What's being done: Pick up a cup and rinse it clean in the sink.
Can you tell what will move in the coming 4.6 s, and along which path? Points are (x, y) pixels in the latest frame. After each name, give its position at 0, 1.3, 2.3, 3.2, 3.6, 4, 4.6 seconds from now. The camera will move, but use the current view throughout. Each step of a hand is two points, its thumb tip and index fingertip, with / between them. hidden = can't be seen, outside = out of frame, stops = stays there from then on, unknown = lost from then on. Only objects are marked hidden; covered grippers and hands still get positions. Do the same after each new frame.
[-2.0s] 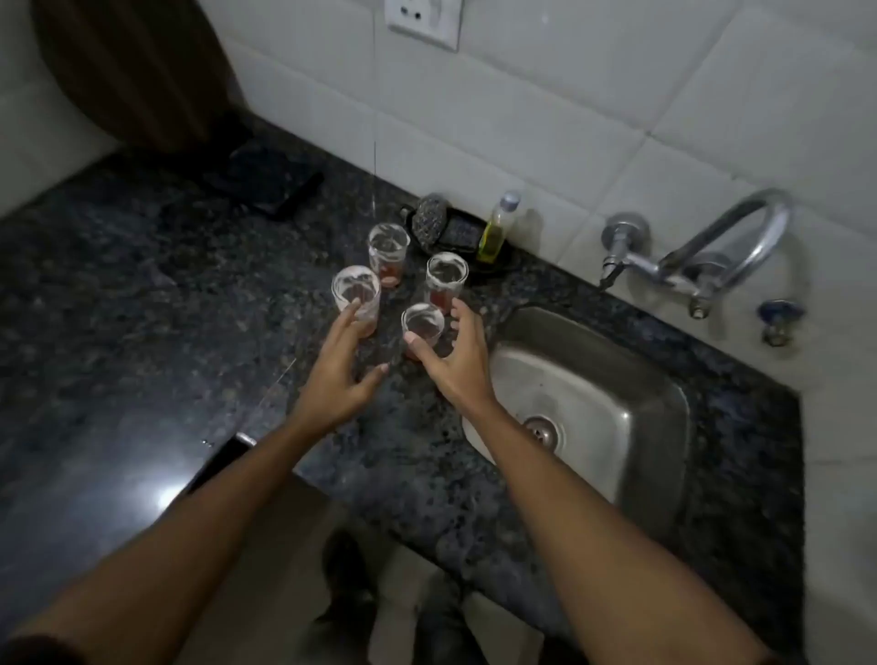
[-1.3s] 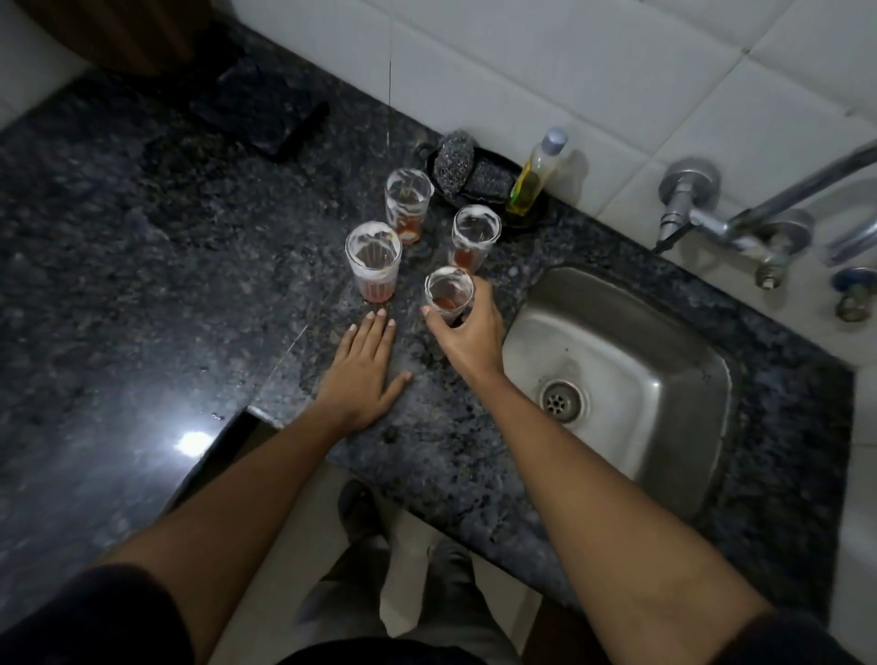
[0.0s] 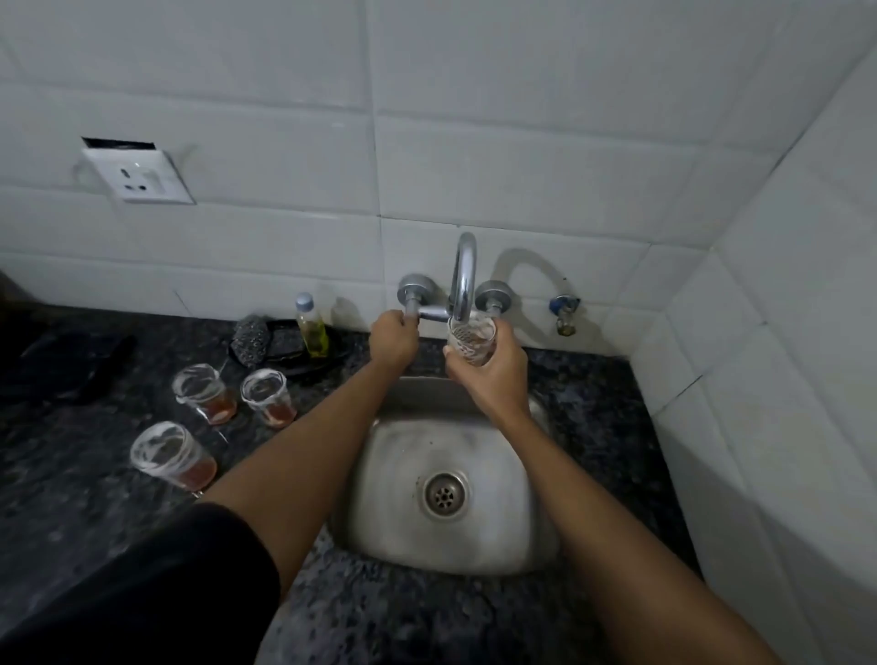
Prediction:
small clear glass cup: (471, 340) (449, 346) (444, 344) stops
left hand: (410, 310)/(411, 339) (443, 333)/(455, 337) (446, 324)/(457, 331) (436, 323)/(454, 333) (439, 314)/(466, 334) (441, 316)/(467, 334) (433, 325)/(461, 336)
right hand: (446, 349)/(474, 326) (459, 368)/(461, 348) (443, 348)/(440, 360) (444, 347)/(436, 347) (439, 356)/(431, 349) (439, 356)/(432, 352) (434, 346)/(424, 333)

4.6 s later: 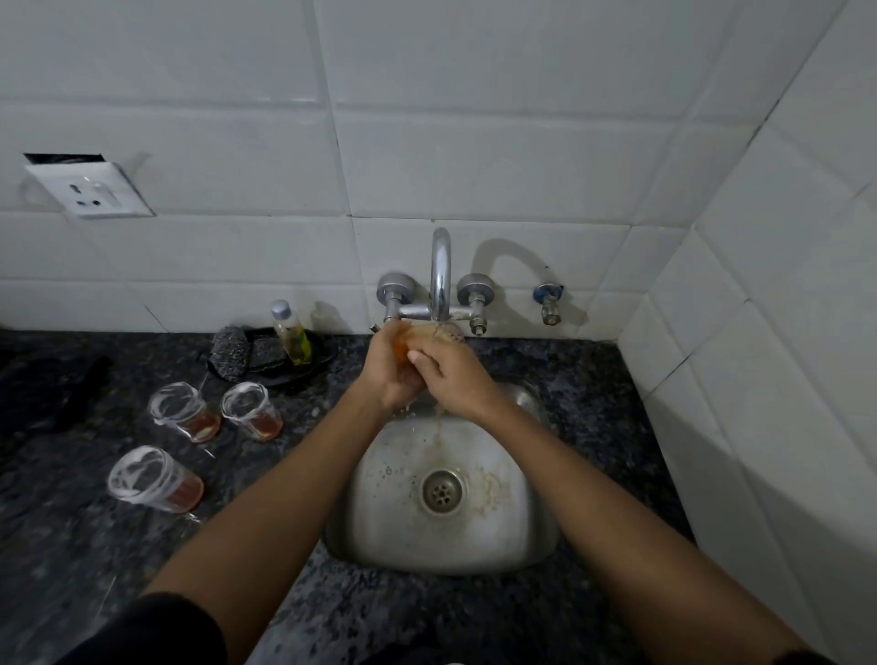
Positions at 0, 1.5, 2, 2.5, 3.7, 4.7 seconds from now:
small clear glass cup: (422, 343) (430, 366) (432, 368) (431, 357) stops
left hand: (414, 326)/(443, 335) (423, 330)/(411, 324) (431, 326)/(416, 317) (432, 324)/(430, 336) (430, 317)/(445, 333) (424, 316)/(434, 328)
right hand: (415, 349)/(404, 336) (458, 350)/(448, 374) (453, 380)/(439, 350) (450, 348)/(437, 327) (438, 340)/(431, 329) (439, 336)/(436, 333)

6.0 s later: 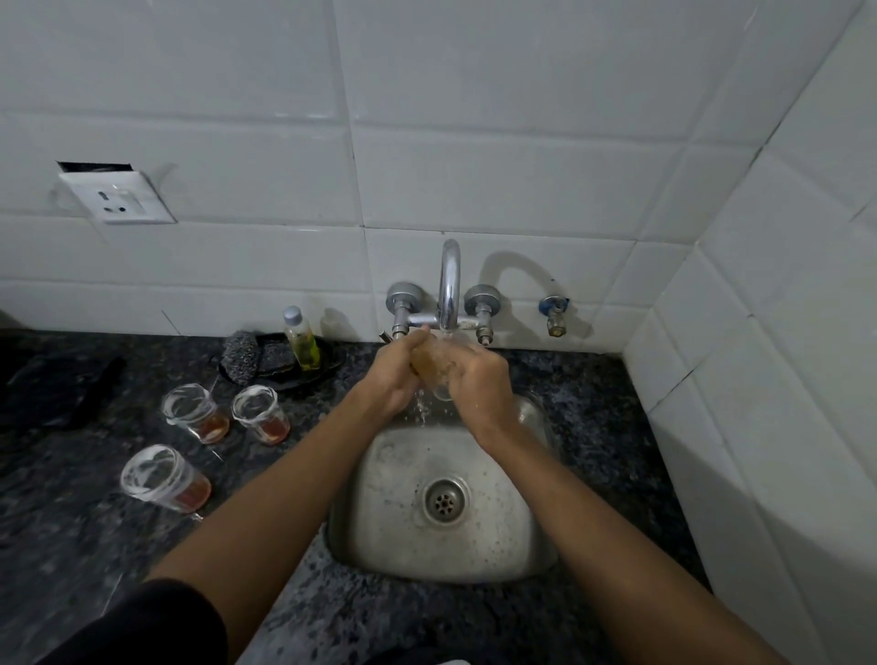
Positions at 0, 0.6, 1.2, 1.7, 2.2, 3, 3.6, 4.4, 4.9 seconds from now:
small clear glass cup: (433, 363) (437, 367) (445, 376) (451, 377) (464, 366) (462, 367) (463, 363) (459, 367) (446, 367)
left hand: (429, 330)/(443, 338) (440, 338)/(449, 345) (450, 342)/(455, 327) (444, 391)/(454, 338) (444, 378)/(447, 339) (441, 373)/(450, 334) (444, 374)/(452, 338) (446, 376)/(455, 343) (435, 374)/(450, 356)
right hand: (446, 354)/(440, 335) (448, 365)/(440, 345) (427, 394)/(435, 373) (441, 403)/(457, 353) (436, 382)/(461, 364) (443, 387)/(465, 347) (444, 382)/(466, 343) (441, 388)/(462, 344) (459, 392)/(440, 342)

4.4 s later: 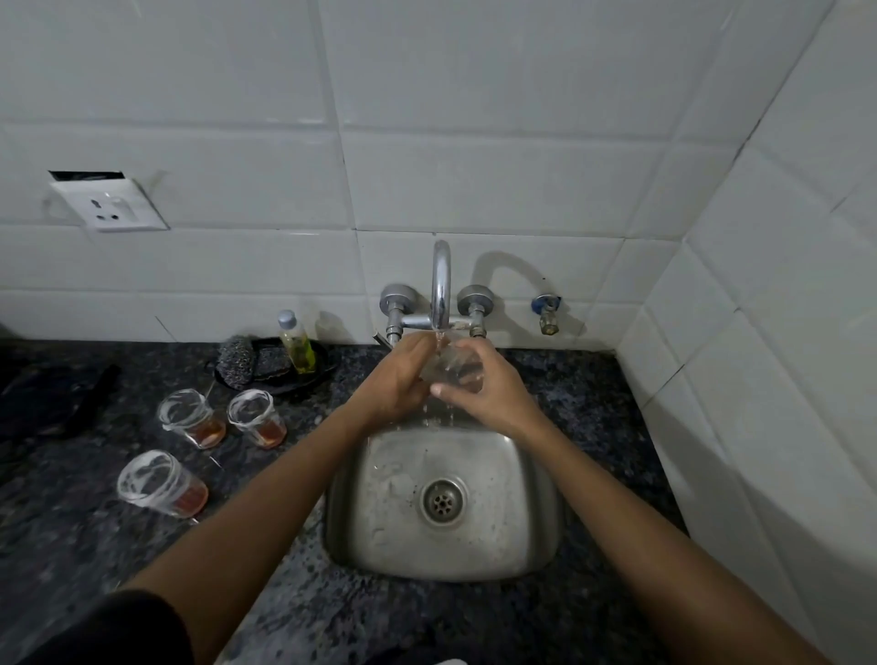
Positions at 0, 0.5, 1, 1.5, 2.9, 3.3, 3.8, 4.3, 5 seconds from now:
small clear glass cup: (452, 366) (439, 367) (427, 370) stops
left hand: (439, 376)/(448, 343) (428, 374)/(443, 355) (420, 353)/(442, 355) (424, 359)/(451, 360) (423, 361)/(448, 365) (431, 355)/(454, 359) stops
right hand: (434, 388)/(454, 344) (452, 391)/(433, 343) (432, 374)/(436, 351) (435, 390)/(441, 375) (435, 391)/(431, 377) (441, 381)/(431, 374) (438, 380)/(429, 373) (440, 380)/(432, 368) (451, 382)/(439, 376)

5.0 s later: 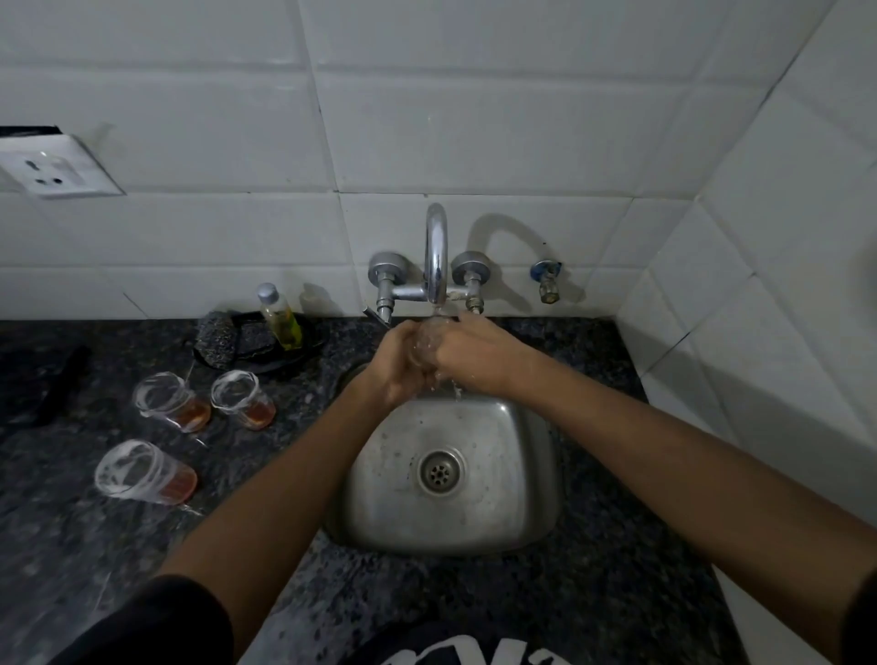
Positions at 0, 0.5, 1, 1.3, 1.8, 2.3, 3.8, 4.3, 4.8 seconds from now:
small clear glass cup: (428, 344) (431, 345) (440, 370) (440, 358) (437, 362) (444, 357) (393, 386) (84, 380) outside
left hand: (420, 325)/(447, 332) (415, 312)/(432, 325) (393, 320)/(382, 320) (394, 312)/(382, 309) (385, 320)/(386, 309) (383, 333)/(377, 316) (341, 396)/(319, 368) (22, 461)/outside outside
right hand: (449, 359)/(435, 353) (417, 361)/(440, 321) (420, 389)/(442, 354) (422, 387)/(434, 344) (417, 384)/(433, 344) (423, 376)/(443, 343) (366, 404)/(393, 364) (32, 411)/(81, 363) outside

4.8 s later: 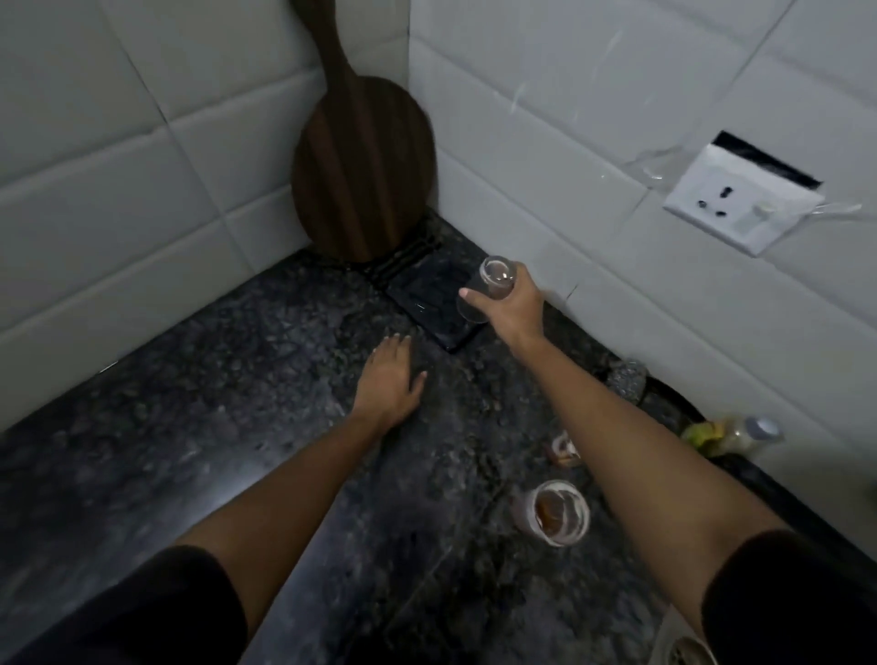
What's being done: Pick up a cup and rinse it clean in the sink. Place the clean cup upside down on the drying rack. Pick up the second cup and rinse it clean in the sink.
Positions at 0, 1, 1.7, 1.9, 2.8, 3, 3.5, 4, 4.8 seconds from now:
small clear glass cup: (488, 287) (463, 267) stops
tall clear ribbed glass cup: (551, 511) (551, 511) (548, 511) (549, 507) outside outside outside outside outside
left hand: (423, 371)/(404, 336) (412, 349)/(387, 317) (488, 507)/(463, 449) (503, 548)/(477, 484) outside/(760, 616) outside/(853, 596) outside outside outside
right hand: (460, 292)/(493, 276) (439, 280)/(473, 250) (535, 515)/(561, 460) (527, 547)/(562, 478) outside outside outside outside outside

